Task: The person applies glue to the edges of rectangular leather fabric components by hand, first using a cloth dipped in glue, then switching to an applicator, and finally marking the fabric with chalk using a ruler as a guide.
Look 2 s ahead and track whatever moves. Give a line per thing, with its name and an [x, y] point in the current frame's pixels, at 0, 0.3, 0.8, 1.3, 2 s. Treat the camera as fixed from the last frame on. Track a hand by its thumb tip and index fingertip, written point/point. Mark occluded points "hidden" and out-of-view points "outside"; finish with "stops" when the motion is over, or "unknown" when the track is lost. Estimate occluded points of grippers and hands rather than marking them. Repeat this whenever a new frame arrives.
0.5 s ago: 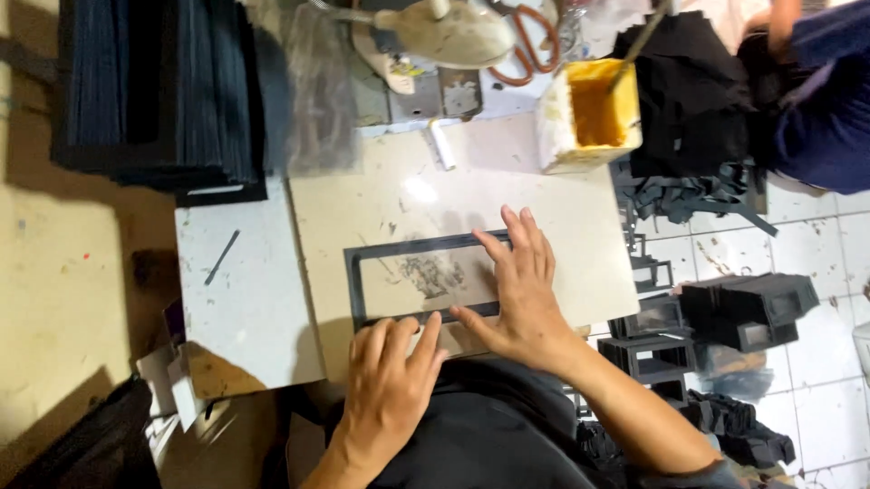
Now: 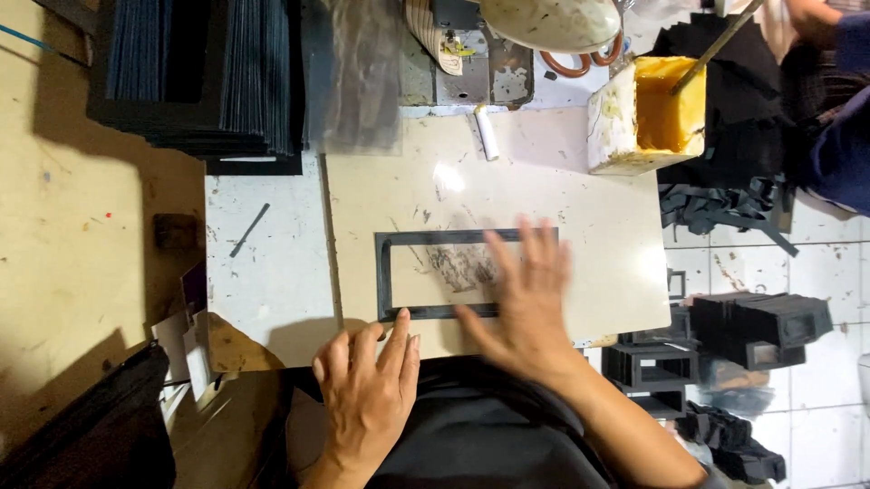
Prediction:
black rectangular leather frame with clear window: [466, 274] [466, 274] [466, 274] [462, 287] [771, 337]
left hand: [419, 349]/[404, 315] [470, 344]/[459, 312] [476, 335]/[467, 307] [386, 277]/[358, 263] [552, 283]/[533, 202]
right hand: [460, 308]/[497, 232] [481, 308]/[526, 235] [545, 303]/[598, 234] [478, 354]/[504, 284] [724, 349]/[741, 325]

